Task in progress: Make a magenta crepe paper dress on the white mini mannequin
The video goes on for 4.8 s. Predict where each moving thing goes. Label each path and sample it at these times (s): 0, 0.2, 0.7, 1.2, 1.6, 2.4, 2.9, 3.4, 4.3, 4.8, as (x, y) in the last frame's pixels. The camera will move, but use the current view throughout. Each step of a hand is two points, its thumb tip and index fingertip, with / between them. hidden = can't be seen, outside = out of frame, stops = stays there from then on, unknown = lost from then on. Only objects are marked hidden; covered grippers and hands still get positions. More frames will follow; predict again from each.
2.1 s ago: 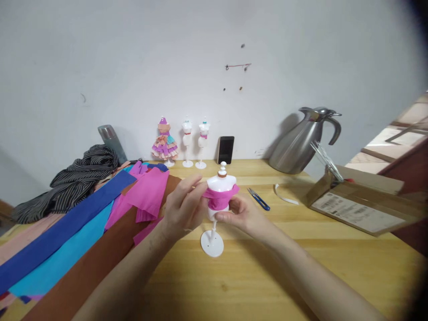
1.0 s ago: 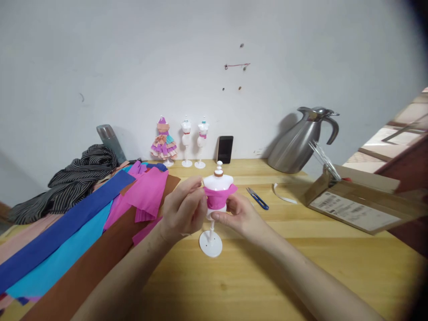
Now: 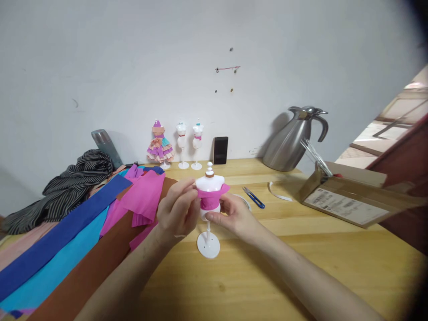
white mini mannequin with magenta crepe paper bodice: (209, 208) (211, 205) (214, 194) (213, 194) (210, 195) (211, 194) (204, 191) (209, 195) stops
left hand: (194, 197)/(200, 195) (192, 192)/(191, 181) (205, 203)/(210, 192) (216, 204)/(206, 186) (216, 204)/(207, 187) (208, 201)/(207, 193) (206, 192)/(205, 186) (212, 198)/(212, 192) (211, 197)/(212, 194) (215, 201)/(213, 195)
right hand: (204, 213)/(205, 206) (204, 209)/(206, 203) (209, 199)/(209, 192) (205, 201)/(206, 190) (206, 208)/(202, 195) (205, 205)/(212, 191) (213, 201)/(214, 187) (219, 200)/(210, 184) (225, 197)/(213, 190) (224, 199)/(209, 190)

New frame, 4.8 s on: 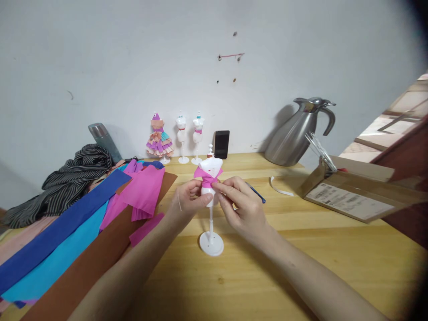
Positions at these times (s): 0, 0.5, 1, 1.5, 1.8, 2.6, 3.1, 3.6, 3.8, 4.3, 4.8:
left hand: (215, 196)/(213, 190) (214, 194)/(212, 188) (216, 197)/(212, 190) (215, 197)/(211, 192) (213, 193)/(211, 188) (214, 196)/(197, 182) (209, 190)/(204, 178) (209, 193)/(206, 189) (212, 195)/(207, 185) (185, 171)/(191, 183) (194, 189)/(191, 196)
right hand: (224, 194)/(208, 184) (226, 193)/(212, 183) (226, 195)/(210, 183) (226, 193)/(211, 180) (225, 194)/(210, 184) (203, 209)/(197, 185) (210, 198)/(207, 187) (205, 205)/(203, 190) (206, 204)/(205, 189) (209, 197)/(209, 185) (204, 202)/(205, 193)

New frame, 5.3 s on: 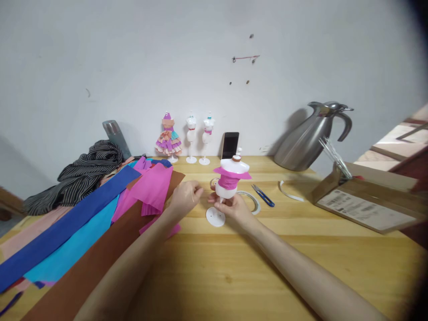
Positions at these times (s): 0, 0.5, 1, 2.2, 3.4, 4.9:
left hand: (199, 189)/(199, 194) (204, 178)/(208, 171) (210, 171)/(218, 163) (212, 167)/(220, 161) (216, 173)/(227, 169) (224, 178)/(231, 173)
right hand: (213, 204)/(211, 192) (243, 181)/(243, 181) (242, 187)/(246, 162) (242, 187)/(239, 160) (246, 184)/(236, 174) (246, 178)/(239, 175)

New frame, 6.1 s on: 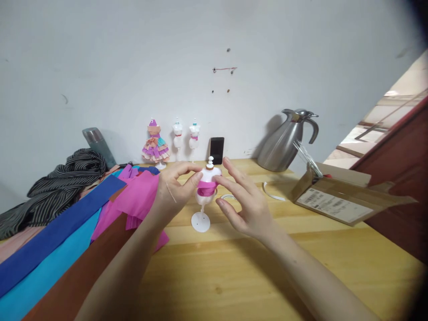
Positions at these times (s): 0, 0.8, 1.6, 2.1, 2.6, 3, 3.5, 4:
white mini mannequin with magenta crepe paper bodice: (205, 194) (205, 194) (202, 195) (200, 201) (196, 209) (193, 215) stops
left hand: (200, 173)/(203, 173) (201, 173)/(204, 173) (201, 173)/(198, 174) (178, 185)/(179, 188) (187, 204)/(177, 213) (193, 204)/(192, 209) (187, 199)/(193, 198) (187, 200)/(194, 199)
right hand: (220, 199)/(214, 176) (220, 196)/(208, 181) (194, 211)/(202, 211) (195, 219)/(188, 216) (187, 232)/(191, 233) (186, 237)/(190, 241) stops

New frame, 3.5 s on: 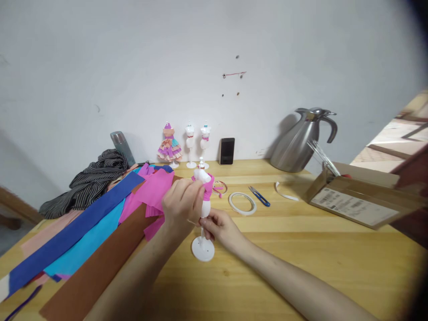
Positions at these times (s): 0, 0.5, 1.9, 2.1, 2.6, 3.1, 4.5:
white mini mannequin with magenta crepe paper bodice: (205, 202) (205, 203) (204, 205) (204, 206) (210, 204) (208, 206) (215, 209)
left hand: (199, 187)/(203, 186) (199, 188)/(204, 186) (197, 182)/(199, 188) (187, 180)/(191, 181) (183, 177)/(184, 176) (191, 181)/(194, 183) unknown
right hand: (197, 221)/(199, 225) (198, 222)/(199, 227) (197, 225)/(195, 224) (202, 225)/(194, 226) (204, 223)/(198, 222) (202, 228)/(199, 226) (231, 213)/(227, 214)

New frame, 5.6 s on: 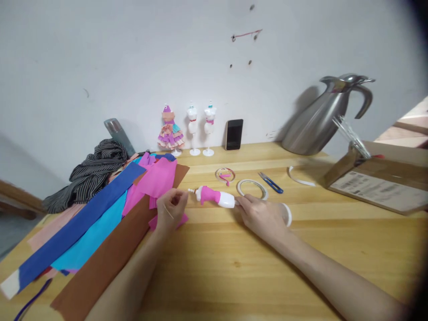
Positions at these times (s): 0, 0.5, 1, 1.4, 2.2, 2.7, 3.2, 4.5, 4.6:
white mini mannequin with magenta crepe paper bodice: (226, 200) (227, 202) (237, 194) (243, 193) (234, 178) (224, 184) stops
left hand: (186, 195)/(186, 201) (193, 197)/(194, 202) (195, 196)/(199, 205) (222, 188)/(222, 194) (226, 168)/(222, 182) (214, 167)/(212, 178) (216, 167)/(209, 184) (215, 172)/(208, 186) (211, 170)/(206, 183)
right hand: (243, 205)/(239, 205) (244, 203)/(241, 205) (246, 202)/(248, 210) (233, 207)/(238, 212) (212, 190)/(218, 195) (209, 196)/(216, 202) stops

